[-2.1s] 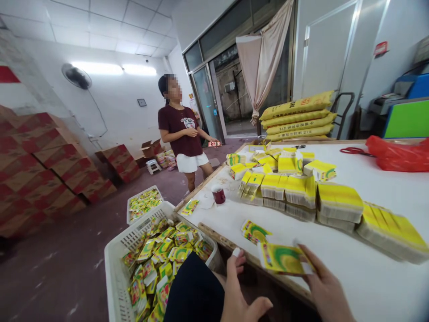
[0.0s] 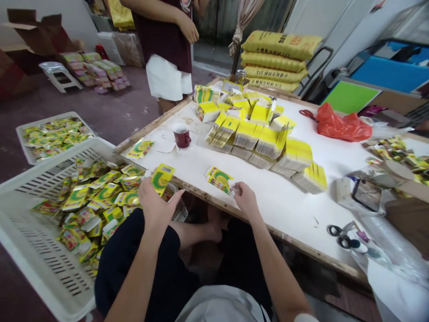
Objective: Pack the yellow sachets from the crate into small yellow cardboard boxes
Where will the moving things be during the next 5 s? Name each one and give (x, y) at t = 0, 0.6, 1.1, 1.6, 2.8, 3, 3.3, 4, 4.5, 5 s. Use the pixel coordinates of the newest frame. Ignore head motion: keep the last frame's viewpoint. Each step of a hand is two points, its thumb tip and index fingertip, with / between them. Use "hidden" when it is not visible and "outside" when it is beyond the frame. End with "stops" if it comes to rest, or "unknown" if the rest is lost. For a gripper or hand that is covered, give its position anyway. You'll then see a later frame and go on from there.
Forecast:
small yellow cardboard box: (221, 180) (218, 180) (218, 180) (217, 180) (220, 197) (224, 193) (221, 211) (221, 217) (220, 211) (220, 211)
left hand: (184, 191)/(158, 175) (188, 197)/(182, 187) (73, 165)/(114, 147) (167, 152)/(172, 155) (211, 193)/(211, 189) (212, 193)/(209, 182) (224, 223)/(225, 197) (226, 224)/(222, 205) (217, 213)/(224, 206) (213, 210)/(220, 202)
right hand: (232, 190)/(232, 187) (224, 188)/(230, 185) (224, 188)/(231, 185) (224, 188)/(228, 184) (228, 205)/(227, 201) (242, 200)/(236, 198) (231, 212)/(225, 207) (232, 211)/(228, 217) (224, 213)/(228, 218) (228, 215)/(228, 214)

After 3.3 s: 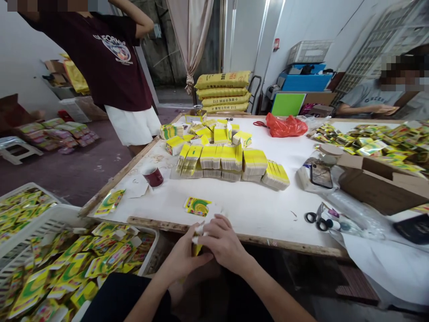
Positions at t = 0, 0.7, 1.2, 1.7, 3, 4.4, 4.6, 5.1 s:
small yellow cardboard box: (199, 241) (201, 248) (201, 241) (201, 241) (200, 222) (195, 230) (195, 230) (159, 221)
left hand: (206, 253)/(202, 224) (209, 254)/(197, 234) (199, 245)/(203, 234) (195, 242)/(198, 231) (199, 235)/(199, 213) (197, 239)/(195, 220) (197, 237)/(193, 221) (168, 230)/(151, 218)
right hand: (207, 239)/(200, 235) (208, 237)/(209, 245) (205, 242)/(211, 245) (209, 242)/(210, 241) (206, 228)/(206, 208) (209, 235)/(201, 230) (210, 233)/(202, 228) (209, 216)/(211, 205)

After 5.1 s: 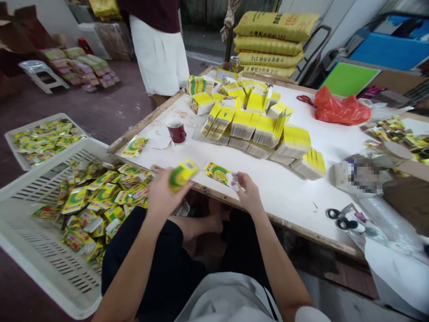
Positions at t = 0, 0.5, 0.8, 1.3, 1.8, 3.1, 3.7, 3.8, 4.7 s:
small yellow cardboard box: (220, 174) (218, 172) (218, 173) (215, 173) (196, 197) (216, 222) (221, 238) (219, 239) (218, 227)
left hand: (190, 185)/(175, 170) (195, 191)/(188, 181) (173, 180)/(153, 173) (197, 185)/(188, 179) (187, 202)/(205, 185) (226, 233)/(215, 214) (225, 245)/(215, 220) stops
right hand: (231, 183)/(233, 174) (223, 181)/(227, 177) (224, 181)/(230, 177) (223, 182)/(228, 175) (216, 208)/(216, 206) (234, 218)/(232, 216) (220, 219)/(215, 228) (218, 220)/(212, 232) (216, 235)/(210, 211)

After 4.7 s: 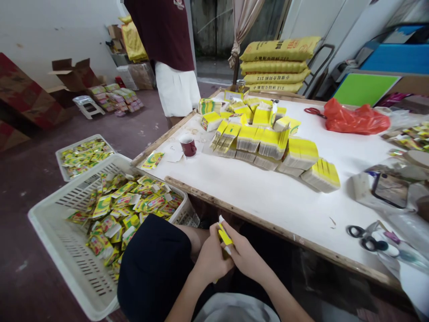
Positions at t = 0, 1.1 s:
left hand: (231, 257)/(225, 231) (222, 252)/(220, 229)
right hand: (223, 245)/(218, 220) (234, 243)/(227, 242)

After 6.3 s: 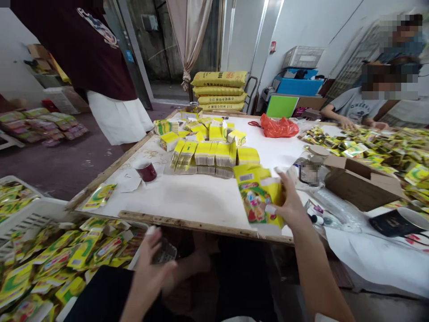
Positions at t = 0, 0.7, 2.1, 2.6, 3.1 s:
stack of flat yellow boxes: hidden (218, 199) (211, 198) stops
left hand: (173, 261)/(157, 230) (225, 223)/(205, 184) (167, 193)/(172, 186) unknown

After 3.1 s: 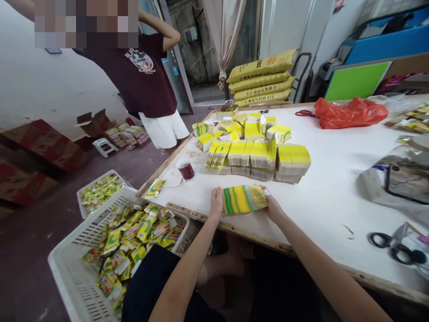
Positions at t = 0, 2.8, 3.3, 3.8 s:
stack of flat yellow boxes: (243, 199) (223, 225) (223, 238) (217, 230)
right hand: (262, 186)/(256, 187) (234, 217)/(233, 214) (240, 228)/(243, 220) (245, 231)/(254, 228)

